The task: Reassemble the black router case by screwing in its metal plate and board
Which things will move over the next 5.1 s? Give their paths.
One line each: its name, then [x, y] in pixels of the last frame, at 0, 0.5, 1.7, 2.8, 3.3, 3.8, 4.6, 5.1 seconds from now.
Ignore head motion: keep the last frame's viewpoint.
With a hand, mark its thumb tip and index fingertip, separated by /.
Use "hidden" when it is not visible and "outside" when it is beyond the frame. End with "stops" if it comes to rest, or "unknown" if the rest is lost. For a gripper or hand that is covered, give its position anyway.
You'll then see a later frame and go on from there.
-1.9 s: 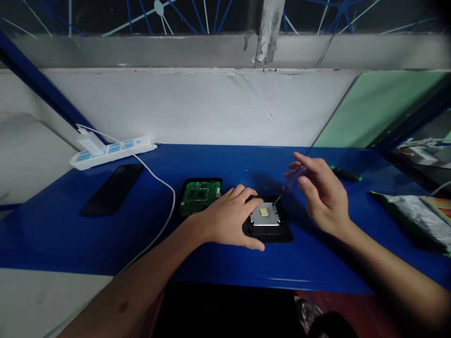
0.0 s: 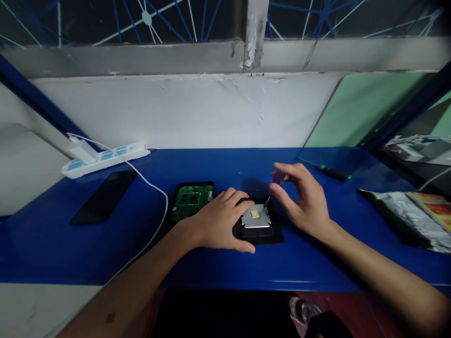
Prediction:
screwdriver with clear purple and red handle: [275, 184] [272, 176] [284, 178] [281, 188] [282, 189] [282, 190] [279, 193] [278, 192]
right hand: [275, 187]/[274, 165] [275, 179]/[282, 163] [289, 165]/[293, 153] [284, 174]/[287, 164] [285, 175]/[288, 164] [286, 180]/[288, 166] [282, 197]/[282, 167] [288, 188]/[281, 165]

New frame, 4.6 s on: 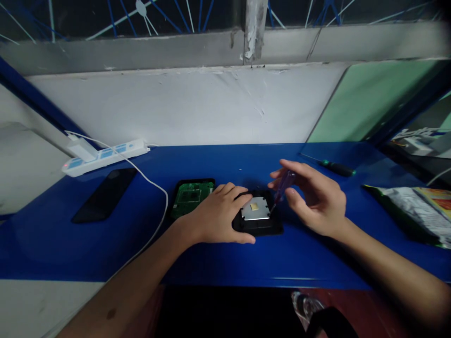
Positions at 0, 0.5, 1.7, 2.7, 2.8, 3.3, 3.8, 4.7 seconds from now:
right hand: [284, 194]/[284, 163] [290, 185]/[283, 160] [286, 189]/[281, 170] [282, 186]/[280, 164] [281, 188]/[279, 169] [280, 189]/[279, 172] [294, 184]/[283, 159] [287, 190]/[279, 174]

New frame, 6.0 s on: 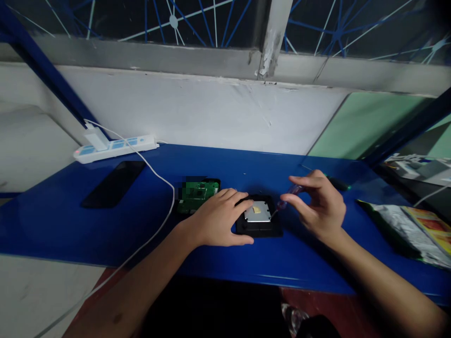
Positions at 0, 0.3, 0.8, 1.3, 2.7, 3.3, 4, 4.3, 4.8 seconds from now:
screwdriver with clear purple and red handle: [284, 201] [284, 200] [282, 201] [280, 198] [270, 183] [279, 187] [275, 189] stops
black router case half with metal plate: [259, 215] [260, 215] [259, 216] [259, 216] [264, 223] [264, 216] stops
left hand: [252, 242]/[255, 205] [253, 242]/[254, 205] [254, 244]/[254, 205] [253, 244]/[254, 206] [256, 252]/[257, 214] [254, 238]/[250, 211] [253, 239]/[244, 216] [253, 238]/[244, 216] [255, 238]/[252, 210]
right hand: [282, 196]/[291, 182] [288, 193]/[289, 179] [287, 196]/[287, 181] [280, 202]/[280, 182] [282, 181]/[290, 172] [291, 176]/[295, 169] [285, 180]/[288, 172] stops

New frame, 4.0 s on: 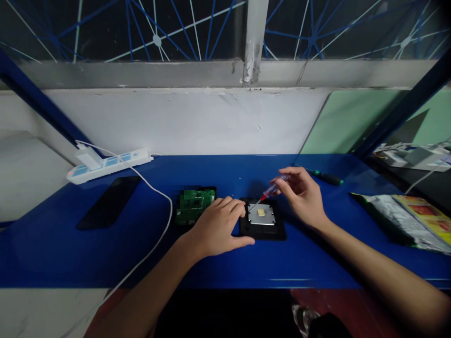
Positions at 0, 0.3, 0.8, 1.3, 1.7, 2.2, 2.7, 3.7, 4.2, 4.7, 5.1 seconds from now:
screwdriver with clear purple and red handle: [269, 192] [269, 191] [270, 191] [273, 191] [270, 194] [271, 194] [270, 193] [254, 191] stops
left hand: [253, 243]/[242, 221] [253, 242]/[242, 221] [254, 242]/[249, 213] [253, 242]/[249, 216] [253, 242]/[247, 218] [253, 242]/[249, 215] [252, 242]/[249, 216] [255, 242]/[249, 218] [255, 243]/[248, 219] [254, 242]/[246, 220] [255, 243]/[243, 223]
right hand: [277, 181]/[280, 173] [277, 181]/[280, 173] [277, 181]/[280, 173] [282, 181]/[286, 172] [278, 185]/[282, 175] [278, 185]/[282, 175] [277, 186]/[281, 175] [258, 192]/[254, 168] [266, 191]/[255, 170] [261, 194]/[252, 171] [258, 194]/[252, 169]

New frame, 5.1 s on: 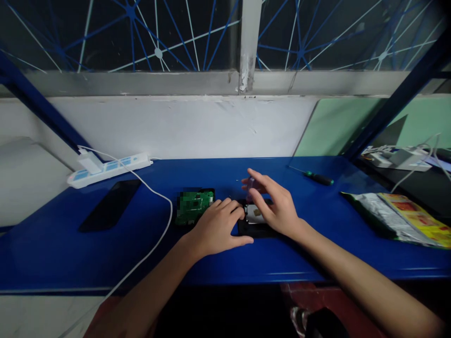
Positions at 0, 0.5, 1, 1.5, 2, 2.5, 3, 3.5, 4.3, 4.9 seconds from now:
left hand: [252, 241]/[241, 223] [251, 241]/[240, 219] [252, 243]/[243, 218] [252, 244]/[243, 217] [251, 244]/[243, 216] [252, 244]/[246, 209] stops
right hand: [254, 194]/[247, 170] [257, 193]/[247, 171] [254, 195]/[245, 173] [249, 197]/[245, 177] [250, 195]/[247, 178] [257, 193]/[250, 168] [256, 194]/[247, 173] [248, 200]/[248, 182] [255, 196]/[246, 177] [249, 195]/[248, 181]

